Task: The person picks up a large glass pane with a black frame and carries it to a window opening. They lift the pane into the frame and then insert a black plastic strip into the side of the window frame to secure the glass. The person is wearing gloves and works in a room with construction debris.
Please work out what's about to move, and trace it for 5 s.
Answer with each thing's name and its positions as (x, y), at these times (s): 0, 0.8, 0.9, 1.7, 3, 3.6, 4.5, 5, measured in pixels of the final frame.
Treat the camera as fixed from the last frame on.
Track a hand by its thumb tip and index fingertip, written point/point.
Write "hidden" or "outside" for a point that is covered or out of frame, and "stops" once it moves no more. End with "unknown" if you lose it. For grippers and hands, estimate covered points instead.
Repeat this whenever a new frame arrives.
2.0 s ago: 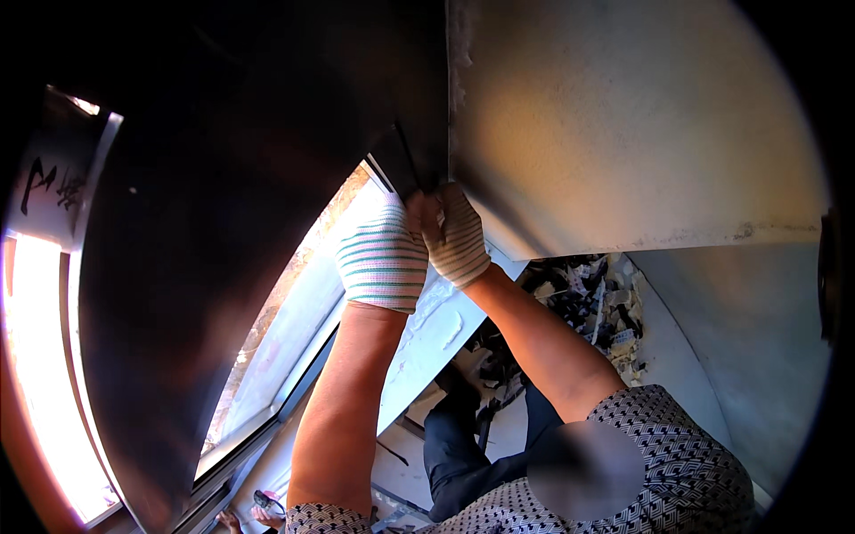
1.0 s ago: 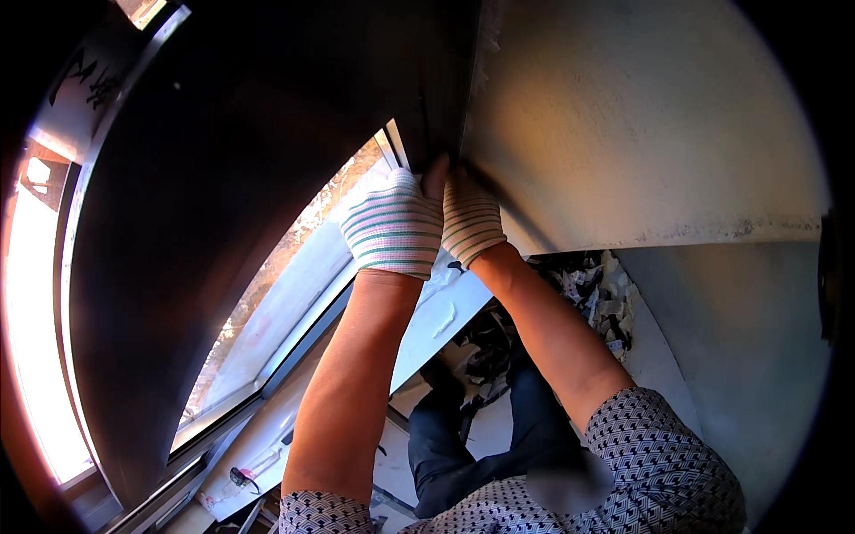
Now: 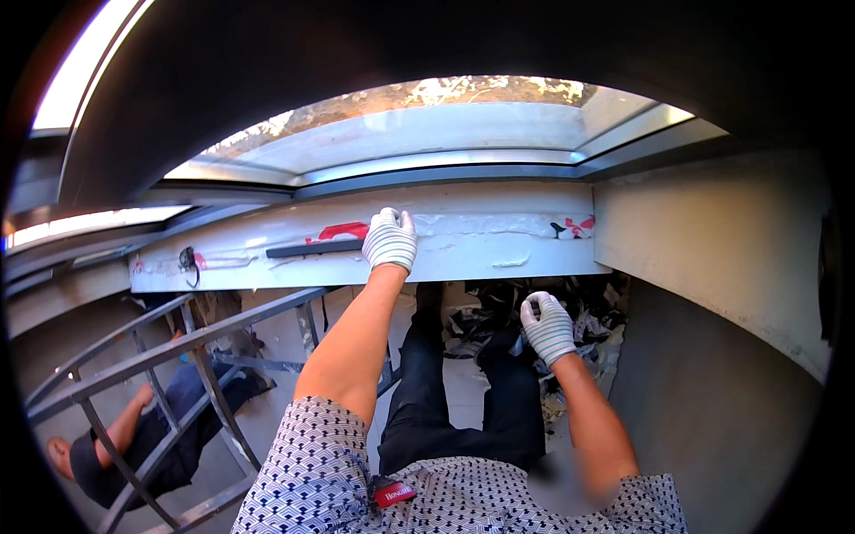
black plastic glazing strip: (334, 246) (336, 258) (334, 260) (295, 203) (216, 161) (223, 156) (247, 185) (250, 177)
left hand: (405, 214)/(394, 221) (359, 252)/(363, 264) (361, 256)/(362, 268) (323, 232)/(303, 231) (186, 189)/(150, 177) (213, 175)/(149, 178) (202, 228)/(203, 225) (240, 238)/(244, 233)
right hand: (526, 304)/(532, 301) (460, 287)/(463, 281) (450, 285)/(453, 279) (277, 217)/(287, 196) (244, 193)/(275, 181) (266, 189)/(280, 186) (234, 199)/(255, 186) (235, 185)/(262, 177)

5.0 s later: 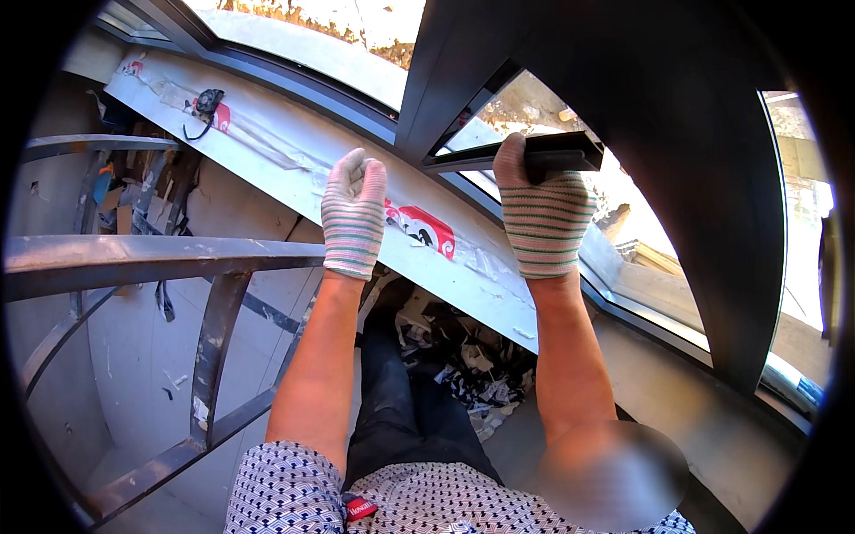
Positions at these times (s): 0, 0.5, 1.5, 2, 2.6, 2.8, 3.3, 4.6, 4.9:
black plastic glazing strip: (514, 155) (512, 144) (547, 141) (542, 139) (538, 174) (518, 151) (516, 105) stops
left hand: (377, 161)/(364, 152) (410, 152)/(383, 129) (534, 122)/(472, 10) (531, 112)/(467, 27) (506, 90)/(455, 36) (508, 91)/(454, 39) (548, 139)/(451, 14) (533, 135)/(463, 17) (525, 139)/(479, 24)
right hand: (501, 146)/(511, 162) (487, 137)/(510, 167) (508, 159)/(512, 142) (505, 153)/(505, 150) (527, 166)/(521, 198) (483, 166)/(509, 175) (467, 148)/(475, 150) (475, 149)/(487, 155) (481, 133)/(503, 135)

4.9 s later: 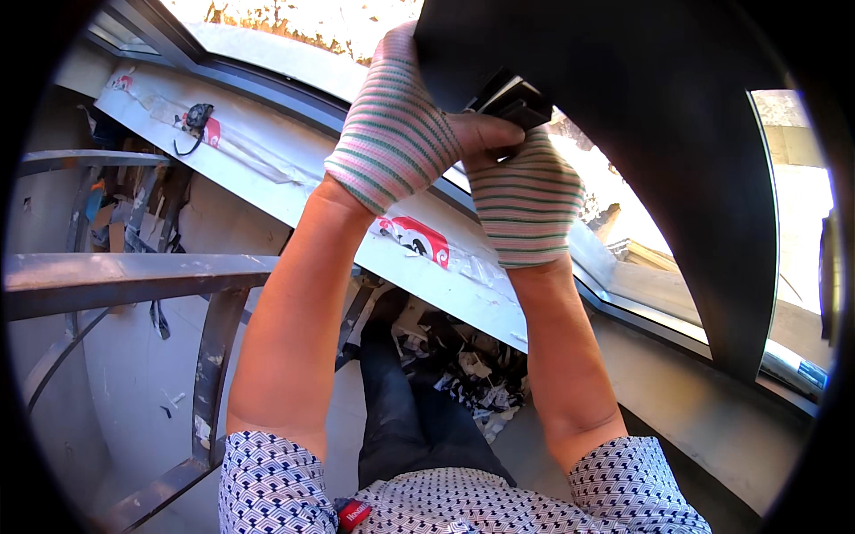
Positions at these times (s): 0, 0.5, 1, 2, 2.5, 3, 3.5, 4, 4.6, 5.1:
black plastic glazing strip: (510, 107) (481, 130) (481, 135) (484, 128) (504, 112) (490, 103) (493, 103) (492, 100) (491, 95) (498, 90)
left hand: (516, 146)/(465, 30) (355, 258)/(330, 231) (201, 327)/(181, 314) (220, 346)/(195, 333) (500, 132)/(397, 50) (496, 115)/(406, 39) (489, 126)/(457, 56) (500, 120)/(411, 48) (496, 128)/(419, 56) (484, 100)/(438, 56)
right hand: (471, 142)/(494, 143) (462, 130)/(503, 109) (457, 123)/(499, 98) (480, 120)/(507, 117) (477, 171)/(496, 181) (399, 260)/(407, 239) (401, 255)/(404, 233) (407, 190)/(410, 171) (476, 106)/(507, 118) (489, 105)/(499, 106)

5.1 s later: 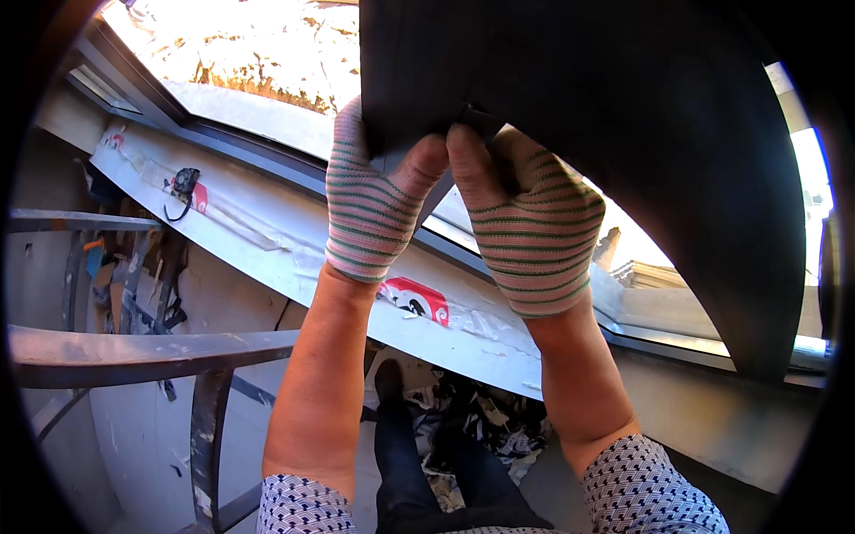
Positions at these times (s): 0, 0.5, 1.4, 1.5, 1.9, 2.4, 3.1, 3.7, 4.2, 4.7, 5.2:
black plastic glazing strip: (468, 131) (474, 129) (482, 127) (481, 126) (485, 127) (479, 118) (477, 128) (469, 133) (468, 139) (473, 134) (473, 129)
left hand: (452, 146)/(401, 102) (466, 153)/(399, 101) (469, 157)/(407, 101) (469, 155)/(406, 101) (475, 156)/(412, 104) (470, 160)/(398, 99) (470, 161)/(401, 97) (470, 166)/(401, 96) (467, 164)/(407, 101) (482, 151)/(405, 90) (479, 156)/(404, 86)
right hand: (457, 151)/(471, 149) (455, 148)/(466, 146) (454, 135)/(470, 175) (452, 136)/(469, 175) (459, 143)/(469, 166) (454, 133)/(472, 153) (454, 135)/(462, 148) (468, 148)/(472, 152) (548, 134)/(480, 170) (513, 132)/(480, 172) (465, 133)/(470, 165)

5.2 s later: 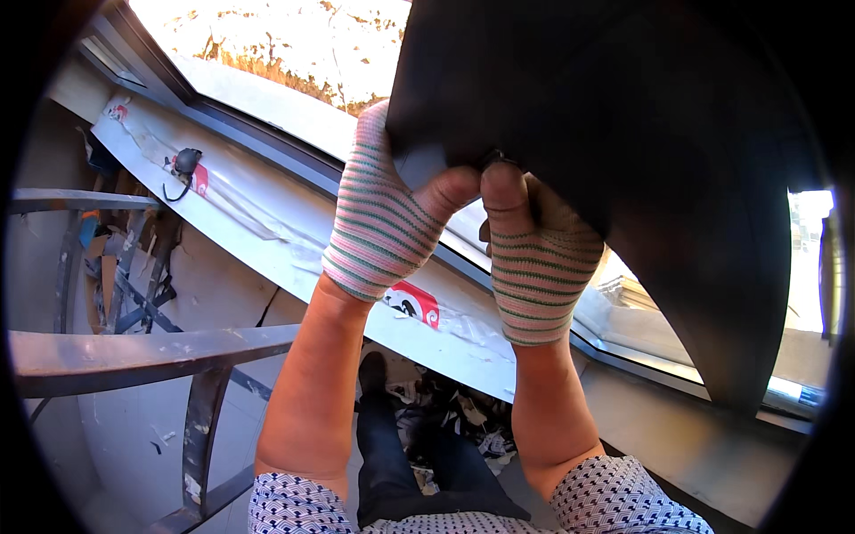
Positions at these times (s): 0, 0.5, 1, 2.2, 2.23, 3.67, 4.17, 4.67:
black plastic glazing strip: (494, 162) (510, 178) (516, 166) (428, 206) (430, 207) (426, 184) (422, 199) (421, 187)
left hand: (496, 189)/(429, 104) (495, 195)/(427, 117) (486, 192)/(423, 115) (457, 237)/(408, 159) (458, 237)/(409, 159) unknown
right hand: (488, 169)/(486, 195) (494, 180)/(499, 194) (493, 170)/(498, 199) (408, 229)/(414, 230) (409, 230)/(415, 231) (416, 225)/(423, 223) (417, 225)/(419, 224) (432, 239)/(431, 224)

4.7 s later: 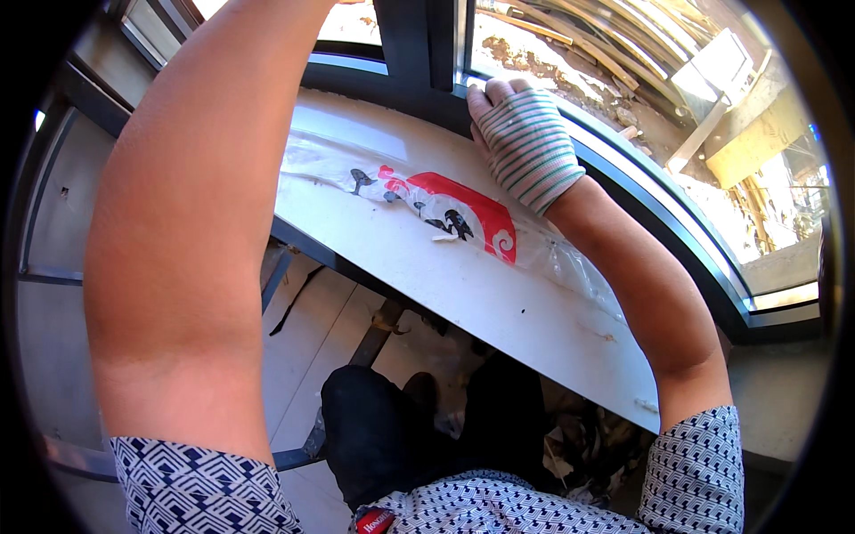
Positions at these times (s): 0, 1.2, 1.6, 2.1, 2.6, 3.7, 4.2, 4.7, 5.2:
black plastic glazing strip: (452, 29) outside outside outside outside outside outside outside outside
right hand: (487, 119)/(479, 91) (453, 91)/(467, 91) (362, 107)/(411, 104) outside/(413, 16) (426, 65)/(455, 72) (436, 76)/(449, 82) (439, 71)/(453, 78) (432, 74)/(447, 83) unknown

